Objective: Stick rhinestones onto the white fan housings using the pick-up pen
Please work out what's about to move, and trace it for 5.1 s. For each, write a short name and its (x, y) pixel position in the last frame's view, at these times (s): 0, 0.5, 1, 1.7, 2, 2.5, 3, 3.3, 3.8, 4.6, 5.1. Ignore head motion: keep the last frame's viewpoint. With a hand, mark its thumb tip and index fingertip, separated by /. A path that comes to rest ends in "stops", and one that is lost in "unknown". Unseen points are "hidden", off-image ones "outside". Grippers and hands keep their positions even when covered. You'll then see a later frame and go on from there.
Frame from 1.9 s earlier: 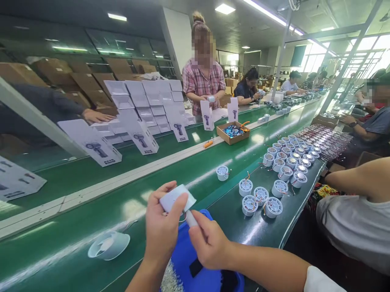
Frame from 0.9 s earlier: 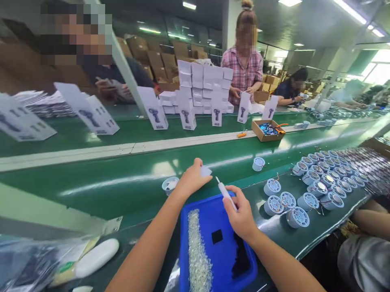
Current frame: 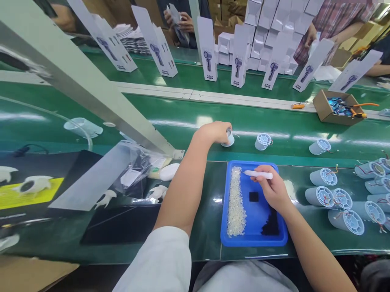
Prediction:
white pick-up pen: (259, 174) (265, 175) (263, 175) (277, 173) (267, 178) (263, 186) (292, 165) (291, 165) (278, 167) (260, 179) (257, 181)
white fan housing: (228, 138) (232, 126) (233, 99) (235, 99) (235, 98) (255, 116) (282, 134) (281, 137) (281, 148) (250, 138) (270, 146)
left hand: (226, 144)/(230, 134) (234, 132)/(232, 120) (234, 93)/(231, 92) (230, 74)/(228, 83) (226, 74)/(231, 81) (249, 98)/(249, 104) (277, 124)/(273, 129) (278, 127)/(270, 132) (275, 122)/(275, 134) (255, 143)/(254, 134) (209, 143)/(203, 137)
right hand: (258, 175)/(254, 173) (262, 171)/(261, 176) (261, 171)/(260, 176) (273, 166)/(273, 175) (263, 171)/(265, 179) (257, 184)/(260, 189) (290, 170)/(292, 163) (288, 170)/(288, 162) (277, 172)/(264, 169) (256, 178)/(261, 177) (252, 180)/(254, 181)

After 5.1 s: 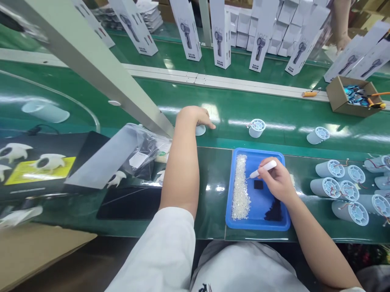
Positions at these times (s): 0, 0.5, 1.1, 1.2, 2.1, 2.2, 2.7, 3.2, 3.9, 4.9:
white pick-up pen: (263, 169) (262, 171) (264, 171) (265, 171) (287, 161) (289, 161) (290, 161) (267, 179) (303, 150) (288, 155)
white fan housing: (200, 129) (224, 119) (239, 107) (240, 107) (245, 106) (246, 106) (249, 107) (271, 107) (287, 125) (285, 133)
left hand: (214, 130)/(208, 123) (229, 122)/(229, 115) (242, 111)/(243, 103) (243, 112)/(244, 103) (248, 110)/(248, 101) (248, 109)/(248, 101) (252, 113)/(252, 102) (274, 92)/(270, 99) (291, 116)/(288, 120) (280, 104)/(279, 122)
right hand: (258, 168)/(259, 169) (257, 170)/(260, 170) (259, 169)/(262, 173) (260, 169)/(262, 173) (282, 156)/(284, 162) (283, 155)/(286, 162) (283, 155)/(287, 162) (262, 177)/(264, 180) (307, 155)/(303, 149) (292, 160)/(273, 155)

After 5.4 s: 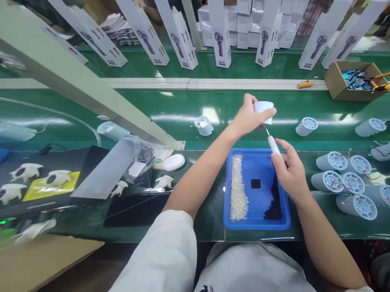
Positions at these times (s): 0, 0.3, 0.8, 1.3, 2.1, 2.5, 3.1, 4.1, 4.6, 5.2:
white pick-up pen: (275, 148) (266, 166) (256, 171) (264, 167) (285, 157) (283, 157) (283, 159) (274, 165) (268, 168) (281, 161)
white fan housing: (264, 112) (252, 123) (255, 124) (246, 132) (259, 132) (317, 129) stops
white fan housing: (204, 126) (204, 126) (204, 126) (204, 126) (204, 126) (204, 126) (246, 98) (248, 94) (251, 100) (264, 115)
left hand: (275, 110)/(264, 105) (255, 131)/(254, 118) (256, 130)/(257, 116) (235, 129)/(232, 121) (255, 137)/(256, 127) (254, 135)/(260, 117) (247, 93)/(242, 89) (236, 70)/(243, 82) (247, 81)/(249, 88) (265, 99)/(262, 106)
right hand: (270, 155)/(270, 146) (257, 165)/(263, 165) (248, 168)/(253, 172) (255, 165)/(261, 171) (277, 151)/(283, 160) (275, 153)/(280, 161) (274, 155)/(280, 164) (266, 160)/(271, 170) (261, 163)/(267, 172) (276, 161)/(278, 161)

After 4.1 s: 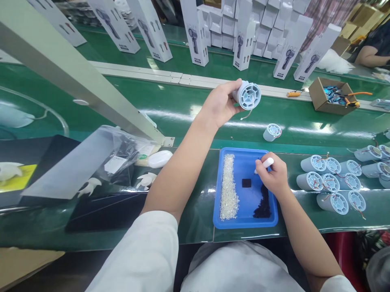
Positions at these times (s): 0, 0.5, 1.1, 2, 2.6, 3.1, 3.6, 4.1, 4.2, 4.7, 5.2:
white pick-up pen: (265, 165) (260, 167) (273, 161) (285, 149) (265, 150) (269, 152) (277, 148) (271, 146) (265, 148) (250, 169) (249, 170)
white fan housing: (247, 96) (249, 101) (262, 115) (273, 122) (275, 128) (272, 130) (281, 126) (272, 119) (260, 109) (246, 125) (248, 127)
left hand: (233, 72)/(240, 84) (244, 84)/(245, 91) (259, 102)/(256, 109) (270, 115)/(265, 119) (269, 110)/(255, 122) (267, 113)/(258, 124) (288, 118)/(278, 122) (283, 109)/(277, 114) (271, 104)/(266, 108) (247, 133)/(251, 120) (224, 127)/(221, 115)
right hand: (258, 160)/(262, 169) (253, 163)/(258, 172) (268, 161)/(269, 161) (288, 152)/(283, 145) (263, 156)/(257, 151) (269, 156)/(258, 154) (279, 151)/(266, 147) (269, 152)/(263, 147) (262, 155)/(261, 148) (246, 168)/(247, 169) (244, 168)/(246, 172)

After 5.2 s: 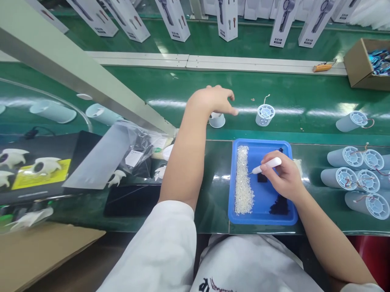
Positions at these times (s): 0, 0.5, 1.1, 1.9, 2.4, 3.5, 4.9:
white pick-up pen: (267, 165) (296, 149) (294, 148) (282, 157) stops
white fan housing: (217, 120) (230, 104) (239, 78) (250, 85) (252, 86) (254, 86) (256, 87)
left hand: (237, 115)/(234, 102) (234, 109)/(234, 100) (244, 79)/(241, 71) (255, 85)/(253, 78) (257, 87)/(255, 79) (259, 86)/(257, 78) (261, 88)/(260, 80)
right hand: (261, 164)/(263, 168) (291, 145)/(291, 148) (290, 144)/(289, 147) (273, 155)/(277, 162) (275, 153)/(278, 161) stops

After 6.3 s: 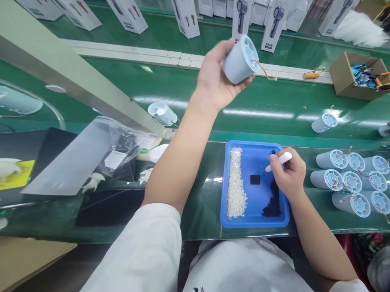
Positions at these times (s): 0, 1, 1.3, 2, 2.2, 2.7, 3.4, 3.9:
white pick-up pen: (278, 161) (279, 159) (275, 160) (278, 165) (277, 165) (268, 170) (293, 144) (295, 148)
white fan housing: (240, 60) (234, 62) (237, 64) (240, 68) (242, 69) (256, 86) (274, 110) (268, 102)
left hand: (233, 42)/(238, 46) (225, 44)/(231, 45) (227, 46)/(233, 49) (235, 46)/(239, 52) (237, 50)/(240, 55) (254, 66)/(255, 72) (282, 96)/(273, 103) (274, 86)/(263, 92)
right hand: (272, 155)/(276, 165) (271, 154)/(275, 162) (269, 155)/(272, 163) (270, 158)/(276, 169) (270, 158)/(275, 169) (263, 167)/(266, 173) (289, 148)/(290, 140) (291, 150)/(294, 146)

